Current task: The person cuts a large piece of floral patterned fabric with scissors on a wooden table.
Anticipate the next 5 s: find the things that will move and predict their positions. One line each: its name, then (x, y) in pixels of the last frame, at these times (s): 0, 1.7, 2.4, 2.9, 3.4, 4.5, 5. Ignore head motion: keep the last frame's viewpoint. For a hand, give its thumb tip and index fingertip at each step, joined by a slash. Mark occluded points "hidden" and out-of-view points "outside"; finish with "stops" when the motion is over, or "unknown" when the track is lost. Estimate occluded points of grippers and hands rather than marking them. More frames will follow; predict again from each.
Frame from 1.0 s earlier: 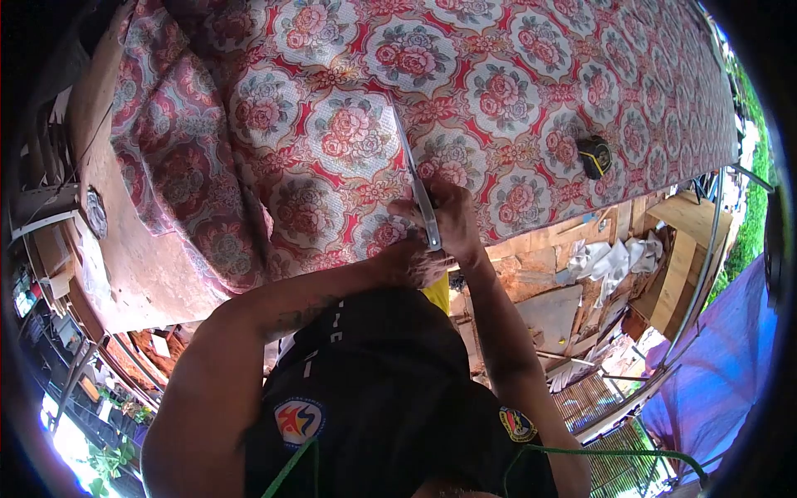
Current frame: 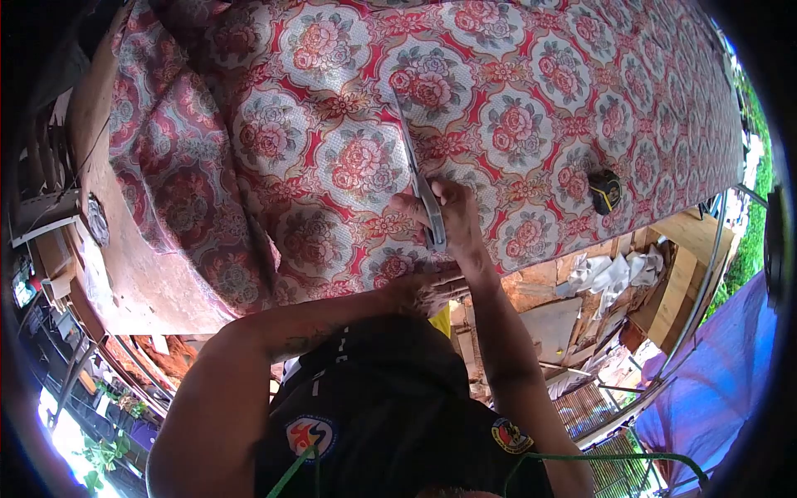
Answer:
large metal scissors: (421, 184) (411, 142) (405, 114) (396, 81) (404, 89) (559, 328) (484, 288)
black and yellow tape measure: (605, 192) (605, 192) (605, 192) (605, 192) (605, 192) (612, 200) (322, 161)
left hand: (436, 292)/(454, 281) (440, 278)/(465, 275) (442, 299)/(467, 285) (440, 289)/(465, 281) (440, 306)/(467, 289) (619, 236)/(645, 205) (352, 187)/(345, 153)
right hand: (393, 213)/(412, 207) (385, 154)/(405, 167) (374, 132)/(401, 136) (362, 95)/(386, 103) (371, 109)/(398, 121) (539, 343)/(546, 339) (493, 296)/(506, 277)

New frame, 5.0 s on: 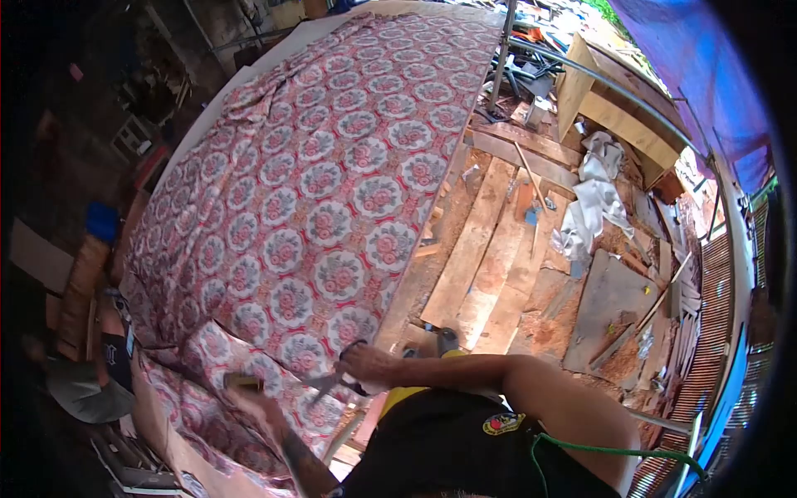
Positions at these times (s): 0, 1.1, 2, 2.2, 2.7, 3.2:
large metal scissors: (334, 380) (398, 43) (410, 92) (416, 96) (334, 179) (390, 79)
black and yellow tape measure: (243, 383) hidden (368, 238) (367, 249) (348, 325) (332, 309)
floral fabric piece: (367, 181) (403, 100) (442, 49) (439, 53) (420, 82) (381, 160)
left hand: (235, 382)/(234, 374) (284, 296)/(278, 298) (353, 223)/(347, 234) (350, 235)/(347, 245) (332, 322)/(331, 323) (323, 298)/(313, 302)
right hand: (354, 379)/(340, 364) (407, 57)/(410, 54) (423, 97)/(421, 85) (432, 105)/(428, 94) (357, 178)/(337, 170) (401, 95)/(404, 93)

